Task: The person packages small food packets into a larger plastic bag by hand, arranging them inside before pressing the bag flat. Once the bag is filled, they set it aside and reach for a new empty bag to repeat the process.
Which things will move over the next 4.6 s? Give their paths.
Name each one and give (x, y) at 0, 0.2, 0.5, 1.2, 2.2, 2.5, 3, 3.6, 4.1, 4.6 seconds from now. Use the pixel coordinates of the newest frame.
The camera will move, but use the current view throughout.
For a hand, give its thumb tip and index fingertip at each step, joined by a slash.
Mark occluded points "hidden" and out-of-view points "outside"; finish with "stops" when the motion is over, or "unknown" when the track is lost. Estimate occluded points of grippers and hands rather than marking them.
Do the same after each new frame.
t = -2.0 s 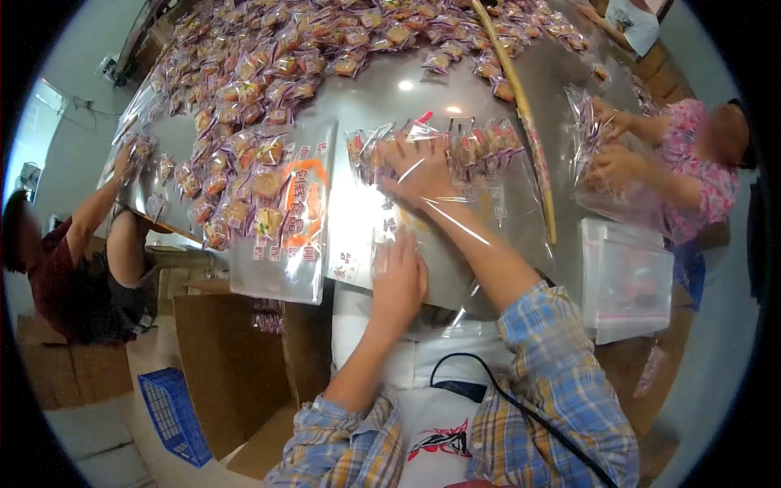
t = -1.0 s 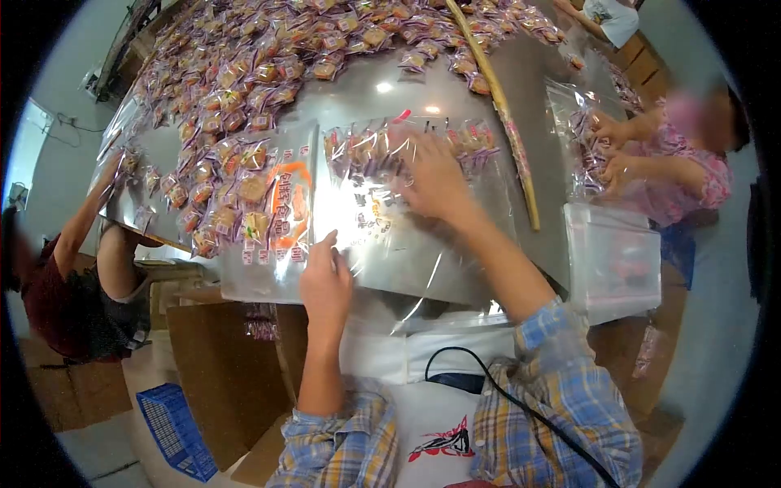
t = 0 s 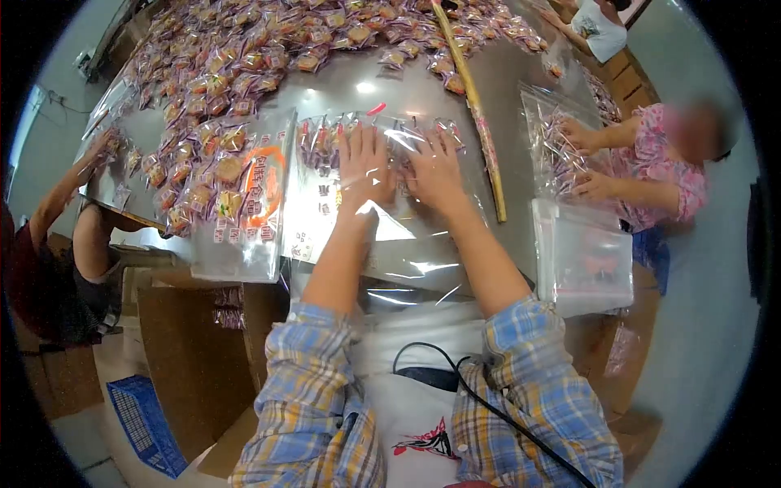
large clear plastic bag: (384, 213) (385, 205) (385, 203) (387, 199) (384, 196) (386, 193) (385, 189) (385, 187) (383, 186) (392, 187)
row of purple-wrapped snack packets: (382, 142) (381, 138) (379, 138) (381, 135) (388, 126) (387, 124) (386, 120) (386, 121) (388, 120) (393, 122)
left hand: (388, 169)/(383, 134) (384, 161)/(390, 124) (383, 153)/(388, 117) (385, 141)/(383, 116) (371, 142)/(378, 116) (375, 144)/(374, 114) (368, 144)/(356, 106) (350, 142)/(347, 116) (360, 128)/(345, 101) (392, 144)/(397, 111)
right hand: (408, 169)/(401, 138) (412, 165)/(407, 137) (416, 157)/(407, 133) (401, 149)/(410, 126) (391, 135)/(405, 117) (391, 135)/(397, 115) (391, 136)/(394, 116) (363, 140)/(360, 112) (365, 135)/(362, 108) (418, 143)/(426, 116)

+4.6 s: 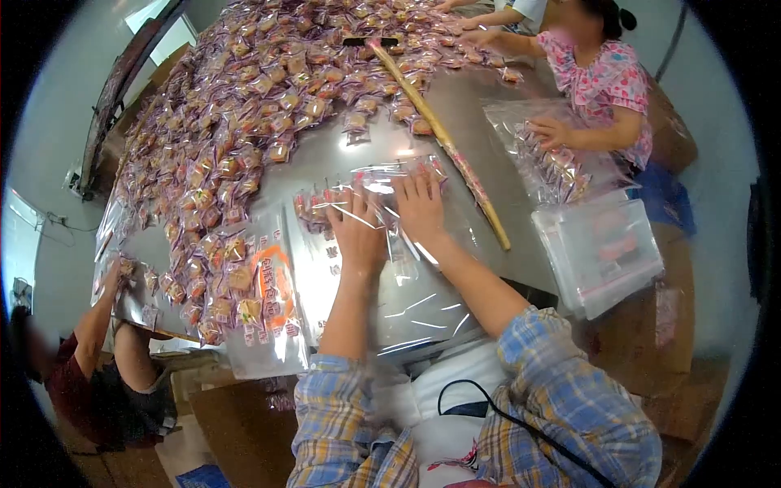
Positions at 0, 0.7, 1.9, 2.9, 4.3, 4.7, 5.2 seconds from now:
large clear plastic bag: (390, 256) (385, 256) (386, 255) (377, 250) (385, 234) (386, 238) (396, 262)
row of purple-wrapped snack packets: (371, 194) (371, 193) (368, 201) (360, 182) (362, 171) (366, 179) (379, 204)
left hand: (378, 215)/(370, 183) (371, 205)/(372, 183) (393, 267)/(378, 231) (370, 259)/(367, 237) (359, 189)/(353, 162) (364, 198)/(351, 169) (374, 215)/(368, 195)
right hand: (402, 205)/(400, 176) (404, 186)/(402, 167) (386, 229)/(384, 200) (362, 201)/(357, 174) (371, 183)/(361, 159) (390, 270)/(386, 240) (404, 312)/(397, 283)

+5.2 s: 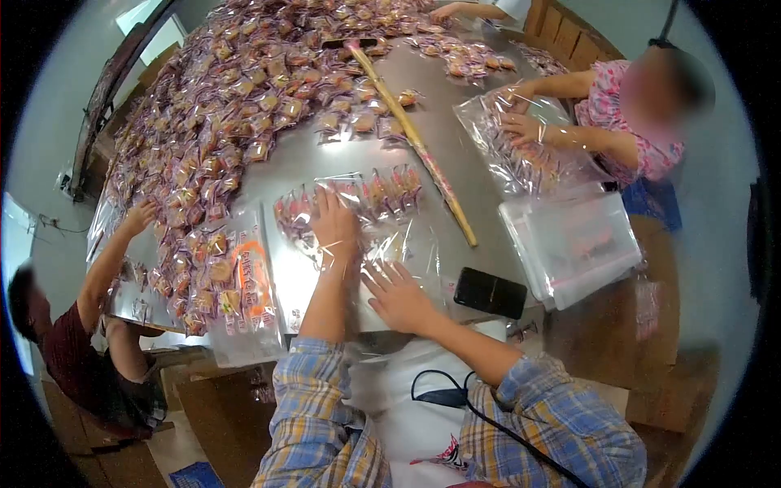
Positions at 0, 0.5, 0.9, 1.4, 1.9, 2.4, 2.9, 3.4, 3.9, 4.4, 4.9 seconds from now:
large clear plastic bag: (364, 254) (371, 293) (368, 286) (366, 280) (366, 276) (369, 279) (361, 283) (354, 284) (358, 281) (362, 281) (361, 288)
row of purple-wrapped snack packets: (349, 199) (352, 233) (347, 228) (343, 222) (344, 221) (347, 220) (341, 224) (339, 228) stops
left hand: (344, 210)/(338, 191) (372, 248)/(354, 219) (355, 237)/(350, 218) (347, 231)/(345, 213) (355, 229)/(346, 208) (358, 233)/(346, 203) (382, 334)/(380, 321) (316, 341)/(312, 331) (313, 345)/(310, 335) (311, 346)/(309, 339) (310, 351)/(305, 342)
right hand: (371, 301)/(365, 274) (386, 257)/(378, 229) (381, 237)/(371, 215) (373, 230)/(366, 202) (372, 262)/(369, 236) (372, 260)/(374, 238) (352, 261)/(336, 229) (301, 264)/(282, 243) (301, 260)/(283, 254) (300, 267)/(293, 264) (299, 282)/(278, 261)

